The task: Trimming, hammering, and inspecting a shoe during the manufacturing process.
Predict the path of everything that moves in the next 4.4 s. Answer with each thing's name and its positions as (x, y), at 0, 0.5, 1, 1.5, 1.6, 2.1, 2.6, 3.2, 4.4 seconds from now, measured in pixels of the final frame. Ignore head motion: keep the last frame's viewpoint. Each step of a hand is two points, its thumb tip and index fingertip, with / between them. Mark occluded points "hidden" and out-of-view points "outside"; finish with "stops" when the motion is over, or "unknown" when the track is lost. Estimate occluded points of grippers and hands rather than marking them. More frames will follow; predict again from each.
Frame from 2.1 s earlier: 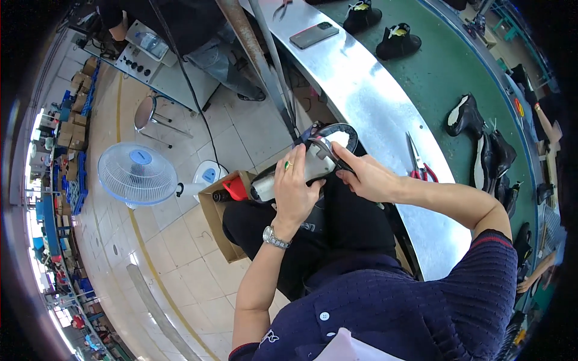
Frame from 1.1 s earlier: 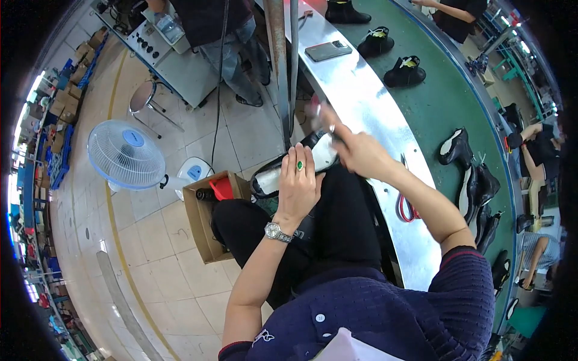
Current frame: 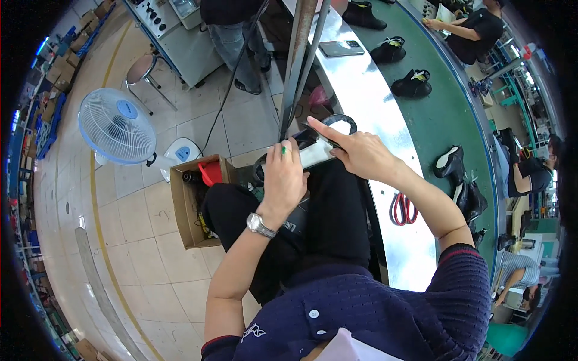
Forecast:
black ankle boot with white insole: (307, 153) (307, 148) (299, 153) (298, 163) (304, 170) (284, 201) (285, 201) (284, 212) (281, 206)
green-handled lasting pliers: (327, 138) (307, 140) (289, 140) (308, 157) (331, 141) (278, 224) (292, 231) (240, 196) (289, 234)
left hand: (303, 175)/(294, 141) (304, 167)/(295, 142) (285, 177)/(274, 149) (281, 182)/(275, 150) (275, 186)/(278, 147) (256, 208)/(281, 199) (266, 200)/(275, 185) (271, 198)/(265, 182) (252, 222)/(273, 205)
right hand: (336, 151)/(313, 118) (323, 157)/(303, 117) (306, 159)/(287, 114) (319, 169)/(303, 126) (337, 158)/(334, 122) (308, 226)/(275, 204) (319, 241)/(288, 215) (282, 187)/(245, 174) (320, 223)/(281, 229)

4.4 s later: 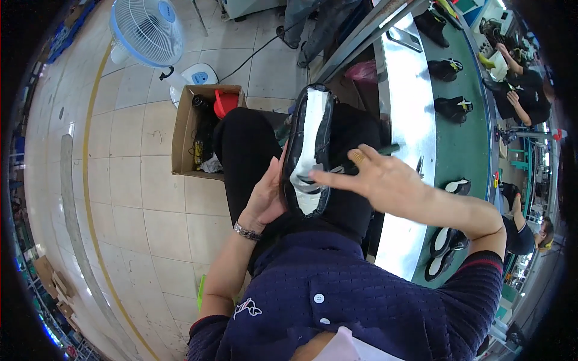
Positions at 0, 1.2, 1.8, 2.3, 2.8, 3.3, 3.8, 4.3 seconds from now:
black ankle boot with white insole: (309, 150) (311, 148) (305, 155) (312, 155) (312, 193) (301, 181) (312, 168) (418, 155)
green-handled lasting pliers: (332, 173) (306, 177) (335, 118) (384, 180) (358, 222) (375, 183) (424, 178) (424, 178)
left hand: (274, 156)/(299, 147) (305, 185)/(285, 151) (309, 141)/(306, 131) (317, 206)/(296, 132) (322, 188)/(310, 158) (303, 165)/(292, 139) (256, 112)/(307, 101) (292, 102)/(318, 104)
right hand: (352, 178)/(313, 170) (335, 179)/(294, 158) (326, 129)/(305, 94) (372, 186)/(366, 179) (341, 215)/(339, 238) (347, 184)/(347, 205) (368, 219)/(366, 170) (433, 186)/(438, 177)

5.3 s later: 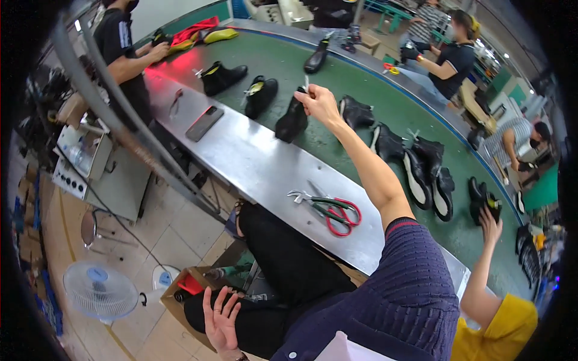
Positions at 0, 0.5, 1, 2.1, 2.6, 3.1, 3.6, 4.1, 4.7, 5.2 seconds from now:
black ankle boot with white insole: (293, 117) (250, 281) (214, 289) (225, 313) (238, 289) (240, 288) (240, 288) (239, 288) (244, 302) (240, 300)
green-handled lasting pliers: (318, 204) (318, 204) (318, 204) (320, 194) (253, 252) (225, 261) (224, 261) (181, 264) (215, 272) (293, 191)
thin black string: hidden hidden hidden (201, 313) (215, 277) (218, 274) (217, 274) (216, 276) (214, 285) (213, 283)
left hand: (203, 309)/(207, 289) (278, 316)/(223, 269) (247, 306)/(222, 291) (209, 318)/(215, 306) (220, 285)/(200, 279) (198, 267)/(196, 257) (195, 263)/(194, 255) (197, 270)/(194, 260) (197, 287)/(186, 272) (211, 290)/(206, 283)
right hand: (296, 95)/(305, 102) (211, 236)/(227, 244) (243, 308)/(217, 281) (322, 202)/(321, 183) (254, 265)/(246, 238) (227, 270)/(216, 249) (230, 265)/(211, 247) (206, 266)/(168, 251) (232, 279)/(203, 260) (306, 212)/(303, 186)

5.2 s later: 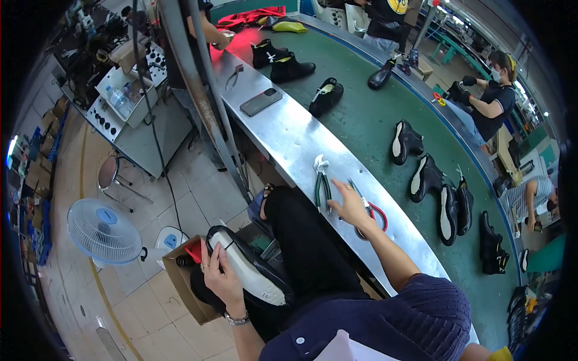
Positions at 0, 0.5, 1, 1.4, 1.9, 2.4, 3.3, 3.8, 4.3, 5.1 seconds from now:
black ankle boot with white insole: (248, 268) (248, 263) (246, 266) (244, 262) (246, 261) (245, 264) (248, 210) stops
green-handled lasting pliers: (321, 180) (321, 180) (321, 180) (321, 180) (321, 180) (322, 180) (313, 184) (281, 189) (276, 194) (267, 165)
red-handled scissors: (368, 208) (362, 212) (260, 268) (296, 254) (352, 203) (337, 205) stops
thin black string: (227, 245) (228, 242) (227, 244) (195, 257) (154, 272) hidden hidden hidden hidden hidden
left hand: (223, 252)/(219, 245) (219, 250)/(217, 246) (222, 250)/(221, 249) (217, 251)/(218, 248) (152, 281)/(145, 277) (256, 270)/(241, 283) (247, 186)/(247, 185) (271, 218)/(245, 191) (270, 219)/(248, 195) (270, 213)/(250, 193)
right hand: (329, 204)/(332, 179) (363, 220)/(363, 218) (278, 255)/(283, 284) (304, 267)/(315, 269) (366, 207)/(369, 195) (314, 179)/(327, 161) (321, 191)/(311, 172) (281, 198)/(265, 185) (294, 198)/(273, 181) (274, 182)/(262, 161)

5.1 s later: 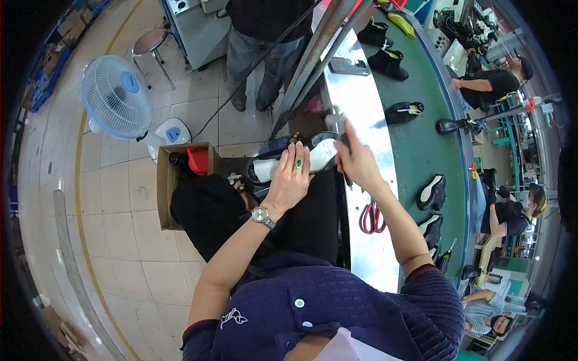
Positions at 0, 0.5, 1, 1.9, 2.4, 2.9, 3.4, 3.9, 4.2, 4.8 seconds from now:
black ankle boot with white insole: (294, 162) (289, 165) (291, 161) (289, 150) (288, 157) (285, 155) (285, 164) (260, 209) stops
green-handled lasting pliers: (341, 137) (321, 137) (315, 150) (298, 138) (296, 159) (285, 150) (286, 155) (282, 212) (258, 225) (269, 227)
left hand: (309, 175)/(306, 148) (305, 174)/(300, 150) (306, 173)/(301, 151) (286, 173)/(279, 150) (272, 178)/(266, 153) (275, 182)/(257, 147) (271, 188)/(250, 143) (237, 201)/(264, 198) (242, 204)/(261, 198) (259, 205)/(253, 187)
right hand: (335, 154)/(335, 128) (324, 162)/(318, 129) (326, 163)/(319, 133) (305, 162)/(308, 123) (300, 169)/(295, 133) (291, 168)/(292, 133) (295, 168)/(287, 137) (298, 227)/(284, 198) (283, 230)/(252, 211) (290, 242)/(273, 217)

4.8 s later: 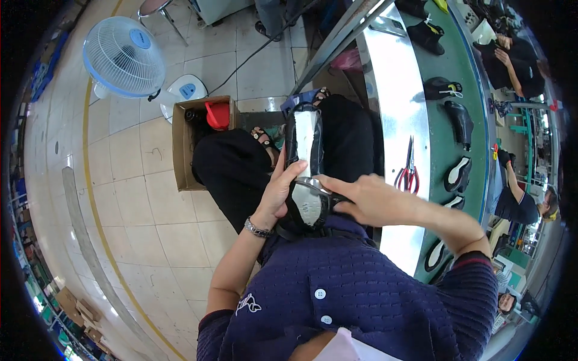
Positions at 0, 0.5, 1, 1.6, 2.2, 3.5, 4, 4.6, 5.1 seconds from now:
black ankle boot with white insole: (305, 167) (303, 168) (300, 167) (303, 165) (302, 166) (280, 167) (254, 154) (261, 159) (372, 136)
green-handled lasting pliers: (325, 190) (298, 140) (307, 152) (322, 193) (301, 183) (302, 159) (390, 151) (397, 141) (448, 159)
left hand: (302, 163)/(291, 142) (301, 163)/(292, 142) (301, 169)/(289, 146) (274, 178)/(289, 163) (296, 187)/(292, 167) (278, 197)/(266, 168) (231, 175)/(220, 172) (258, 158)/(257, 154) (350, 184)/(341, 113)
right hand: (339, 206)/(321, 177) (316, 154)/(283, 126) (318, 166)/(292, 137) (336, 196)/(297, 198) (322, 179)/(275, 167) (302, 173)/(283, 139) (380, 155)/(396, 138) (390, 151)/(401, 137) (379, 189)/(408, 138)

